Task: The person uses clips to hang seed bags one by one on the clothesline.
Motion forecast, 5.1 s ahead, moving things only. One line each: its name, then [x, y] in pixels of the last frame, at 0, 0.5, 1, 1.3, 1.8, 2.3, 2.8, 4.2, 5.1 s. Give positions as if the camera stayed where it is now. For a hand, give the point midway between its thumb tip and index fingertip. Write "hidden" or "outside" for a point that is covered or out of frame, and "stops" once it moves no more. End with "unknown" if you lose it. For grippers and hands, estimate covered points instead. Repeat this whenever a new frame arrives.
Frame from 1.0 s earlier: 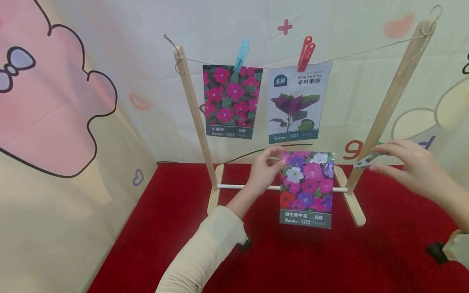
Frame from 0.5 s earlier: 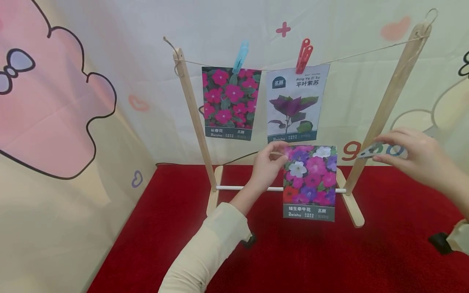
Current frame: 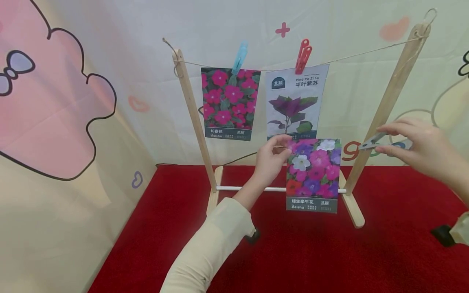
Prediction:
multicolored petunia seed packet: [313, 176] [317, 167] [320, 158] [323, 153] [327, 150] [331, 143] [333, 139] [347, 123] [350, 112]
gray clothespin: [372, 142] [374, 132] [376, 123] [378, 115] [381, 105] [381, 93] [380, 83] [386, 58] [389, 50]
left hand: [290, 145] [294, 137] [297, 128] [300, 123] [302, 121] [305, 115] [307, 110] [319, 96] [322, 88]
right hand: [370, 144] [373, 134] [376, 125] [377, 118] [378, 107] [380, 95] [381, 82] [386, 57] [390, 47]

